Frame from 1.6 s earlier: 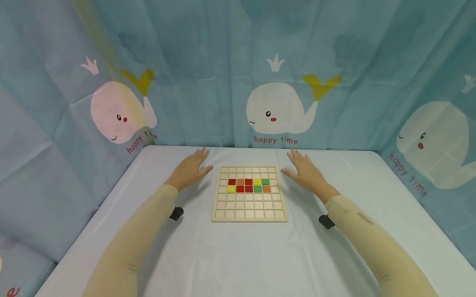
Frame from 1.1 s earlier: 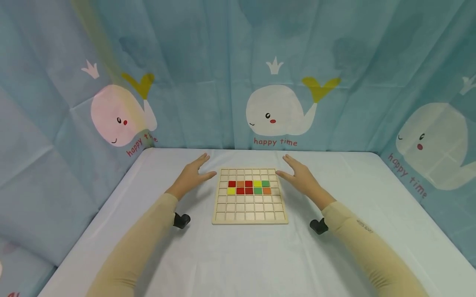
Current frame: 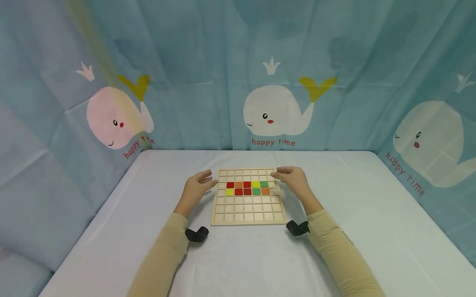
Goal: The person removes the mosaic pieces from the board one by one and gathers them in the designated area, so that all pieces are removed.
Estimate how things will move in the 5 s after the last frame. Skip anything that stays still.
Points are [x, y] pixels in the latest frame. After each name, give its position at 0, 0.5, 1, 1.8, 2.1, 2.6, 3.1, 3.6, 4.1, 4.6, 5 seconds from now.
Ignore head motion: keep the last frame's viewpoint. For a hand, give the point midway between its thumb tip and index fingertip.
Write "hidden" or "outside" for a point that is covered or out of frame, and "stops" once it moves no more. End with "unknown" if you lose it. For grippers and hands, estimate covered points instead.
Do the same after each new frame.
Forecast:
green square tile: [264, 184] [264, 184] [264, 184] [264, 185] [264, 185] [264, 184] [264, 183] [267, 182] [277, 180] [287, 180] [292, 180]
left hand: [209, 176] [210, 180] [210, 183] [210, 190] stops
right hand: [270, 171] [266, 176] [262, 181] [261, 184] [261, 184] [261, 184] [262, 182] [266, 180] [276, 179] [286, 178] [292, 179]

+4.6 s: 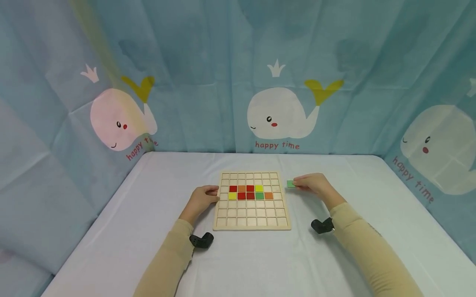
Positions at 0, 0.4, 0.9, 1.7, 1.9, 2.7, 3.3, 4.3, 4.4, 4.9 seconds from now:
right hand: [290, 182] [296, 183] [299, 185] [298, 185] [299, 185] [298, 185] [289, 178] [262, 182] [260, 182] [258, 184]

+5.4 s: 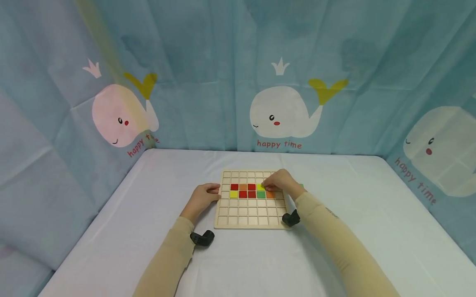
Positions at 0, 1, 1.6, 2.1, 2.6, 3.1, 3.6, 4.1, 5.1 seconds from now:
yellow square tile: [260, 187] [261, 187] [260, 187] [262, 186] [271, 185] [286, 186] [301, 185] [314, 185] [314, 186]
right hand: [259, 185] [258, 185] [257, 184] [260, 183] [269, 182] [284, 184] [300, 183] [313, 183] [315, 186]

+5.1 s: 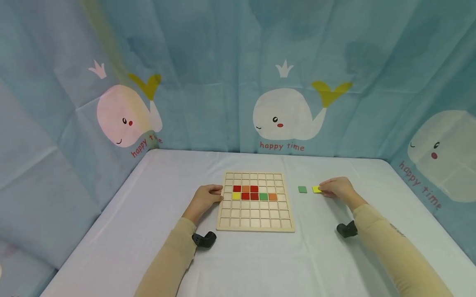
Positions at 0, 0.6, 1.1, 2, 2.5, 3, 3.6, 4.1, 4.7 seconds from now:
right hand: [318, 188] [319, 185] [297, 180] [268, 182] [260, 185] [256, 187] [253, 187] stops

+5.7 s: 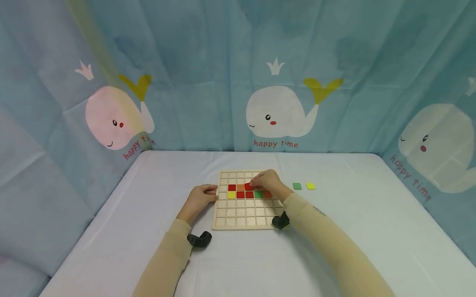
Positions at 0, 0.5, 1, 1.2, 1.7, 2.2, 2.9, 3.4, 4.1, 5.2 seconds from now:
red square tile: [249, 186] [255, 187] [264, 188] [265, 186] [272, 183] [283, 180] [296, 178] [312, 177] [322, 184] [323, 185]
right hand: [246, 184] [252, 184] [261, 184] [262, 182] [270, 180] [280, 178] [295, 175] [311, 174] [323, 183] [325, 184]

